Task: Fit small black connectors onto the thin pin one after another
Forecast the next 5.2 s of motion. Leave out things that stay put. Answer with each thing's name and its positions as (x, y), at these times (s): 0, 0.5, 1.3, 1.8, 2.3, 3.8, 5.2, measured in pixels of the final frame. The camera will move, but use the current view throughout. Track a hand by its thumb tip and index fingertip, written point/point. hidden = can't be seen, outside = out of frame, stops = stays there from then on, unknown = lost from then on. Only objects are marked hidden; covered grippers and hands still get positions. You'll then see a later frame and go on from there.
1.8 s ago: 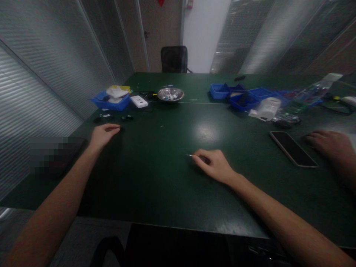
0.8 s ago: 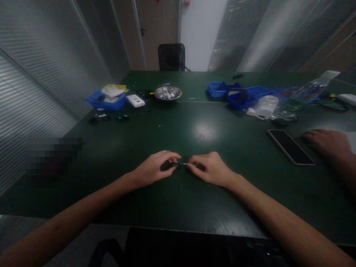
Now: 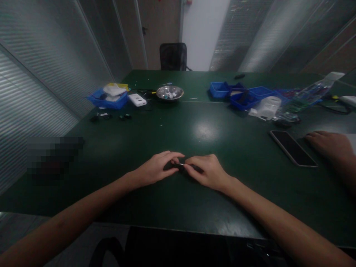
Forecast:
small black connector: (177, 165) (177, 166) (166, 158) (114, 127) stops
thin metal pin tool: (182, 165) (184, 166) (187, 159) (189, 160) stops
left hand: (178, 171)/(185, 158) (177, 171)/(185, 158) (162, 158)/(172, 147) (113, 132)/(114, 124) (106, 130)/(103, 130) (114, 130)/(113, 126) (112, 130)/(112, 126)
right hand: (187, 168)/(185, 167) (189, 169)/(189, 169) (193, 163)/(190, 162) (195, 163)/(192, 163) (195, 163)/(193, 163) stops

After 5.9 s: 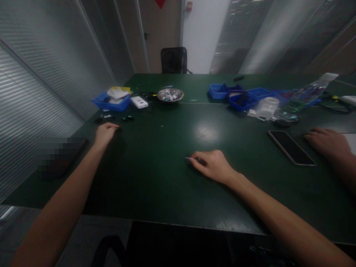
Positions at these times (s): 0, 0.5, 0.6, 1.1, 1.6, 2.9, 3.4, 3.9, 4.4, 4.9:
small black connector: (118, 129) (118, 129) (118, 129) (160, 143) (176, 160) (177, 162) (176, 160) stops
thin metal pin tool: (188, 158) (188, 158) (189, 158) (188, 159) (185, 161) (181, 161) (178, 161) stops
right hand: (192, 161)/(192, 161) (192, 161)/(192, 162) (193, 161)/(193, 162) (192, 162)/(191, 162) (189, 163)/(189, 163) (184, 164)/(184, 165) (181, 164)/(183, 164) stops

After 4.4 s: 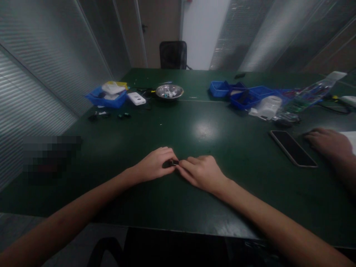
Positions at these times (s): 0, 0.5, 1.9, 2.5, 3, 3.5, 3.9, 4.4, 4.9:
small black connector: (175, 162) (175, 161) (178, 164) (178, 164) (178, 164) (151, 143) (115, 125) stops
thin metal pin tool: (176, 165) (176, 165) (182, 164) (181, 164) (181, 163) (193, 150) (192, 152) stops
left hand: (176, 169)/(177, 165) (175, 166)/(174, 163) (178, 168)/(181, 164) (178, 169)/(180, 165) (177, 169)/(179, 166) (148, 145)/(154, 143) (114, 129)/(115, 124) (104, 133)/(103, 130) (108, 125)/(105, 122)
right hand: (182, 169)/(184, 169) (181, 168)/(185, 168) (185, 167)/(191, 169) (184, 167)/(189, 169) (185, 164)/(185, 167) (197, 152)/(196, 155) (196, 154)/(195, 157) stops

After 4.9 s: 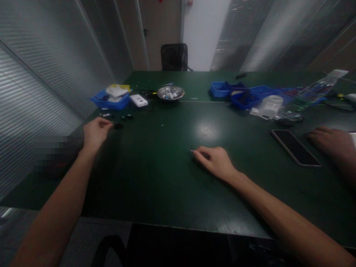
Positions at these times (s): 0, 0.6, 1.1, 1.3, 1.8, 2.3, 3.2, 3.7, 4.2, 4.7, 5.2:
small black connector: (118, 126) (119, 126) (119, 126) (119, 126) (140, 127) (179, 162) (178, 163) (157, 157) (115, 126) stops
thin metal pin tool: (192, 151) (192, 151) (193, 151) (192, 151) (192, 151) (190, 159) stops
left hand: (112, 125)/(110, 123) (119, 127)/(118, 123) (119, 127)/(117, 123) (119, 127)/(117, 124) (141, 129)/(140, 125) (180, 167)/(183, 163) (179, 169)/(183, 166) (158, 162)/(164, 162) (114, 130)/(113, 125) (108, 132)/(104, 131) (108, 127)/(105, 123)
right hand: (196, 153)/(196, 156) (196, 153)/(195, 156) (196, 153)/(195, 156) (196, 154)/(196, 157) (195, 153)/(195, 156) (193, 160)/(193, 163) (190, 160)/(189, 163) (192, 157)/(192, 161) (193, 159)/(193, 163) stops

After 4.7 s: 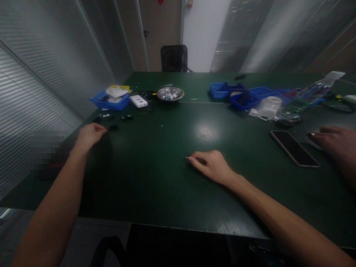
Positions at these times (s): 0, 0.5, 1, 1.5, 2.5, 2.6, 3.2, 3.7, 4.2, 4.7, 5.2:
left hand: (107, 132)/(104, 131) (108, 127)/(105, 124) (111, 126)/(107, 124) (115, 128)/(112, 125) (115, 127)/(111, 125) (114, 127)/(111, 126) (119, 130)/(116, 126) stops

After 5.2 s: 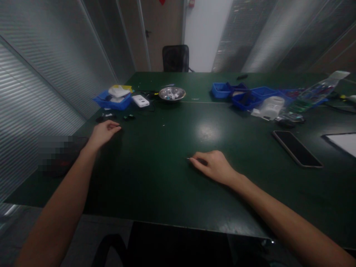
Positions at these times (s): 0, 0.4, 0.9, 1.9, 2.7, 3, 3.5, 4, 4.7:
small black connector: (119, 129) (119, 129) (120, 127) (134, 122) (179, 160) (179, 161) stops
thin metal pin tool: (189, 158) (189, 158) (189, 158) (189, 159) (189, 158) (189, 158) (186, 163) stops
left hand: (120, 129)/(118, 126) (121, 128)/(118, 126) (122, 127)/(118, 127) (135, 127)/(133, 123) (177, 164)/(179, 160) (178, 165)/(179, 162) stops
right hand: (192, 160)/(192, 163) (193, 160)/(193, 164) (193, 160)/(193, 163) (192, 161)/(193, 163) (192, 160)/(193, 163) (192, 160)/(193, 163) (190, 166)/(192, 168) (188, 166)/(190, 168) (186, 164)/(188, 167)

